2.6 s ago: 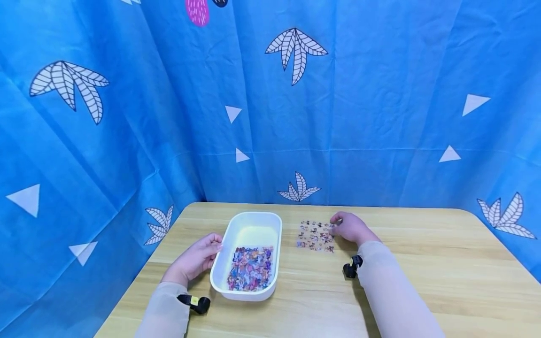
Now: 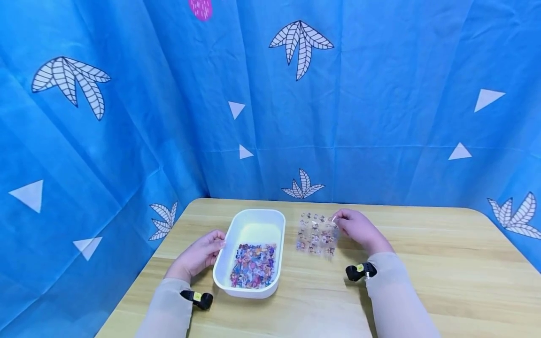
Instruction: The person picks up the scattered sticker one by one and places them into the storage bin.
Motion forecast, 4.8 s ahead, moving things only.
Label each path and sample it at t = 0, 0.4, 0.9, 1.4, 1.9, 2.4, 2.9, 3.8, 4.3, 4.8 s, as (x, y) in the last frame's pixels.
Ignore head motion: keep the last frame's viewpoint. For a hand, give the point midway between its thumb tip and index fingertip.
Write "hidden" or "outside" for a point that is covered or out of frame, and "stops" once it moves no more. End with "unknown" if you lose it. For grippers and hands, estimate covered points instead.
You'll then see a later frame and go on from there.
clear sticker sheet with small cartoon figures: (316, 235) (317, 230) (315, 227) (308, 225) (297, 226) (290, 230) (283, 235) (267, 241) (259, 244) (254, 254)
right hand: (332, 221) (332, 217) (331, 213) (323, 207) (313, 208) (305, 212) (295, 218) (284, 226) (277, 232) (272, 236)

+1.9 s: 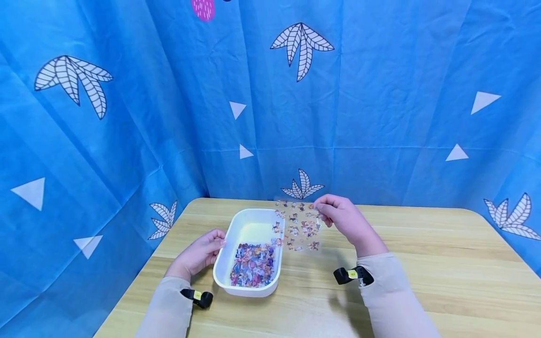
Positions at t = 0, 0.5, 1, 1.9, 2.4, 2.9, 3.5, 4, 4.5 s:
clear sticker sheet with small cartoon figures: (297, 225) (290, 229) (283, 234) (268, 240) (259, 242) (255, 253) (255, 262) stops
right hand: (313, 207) (305, 211) (295, 218) (284, 226) (277, 231) (272, 235) (270, 235) (278, 230) (286, 226)

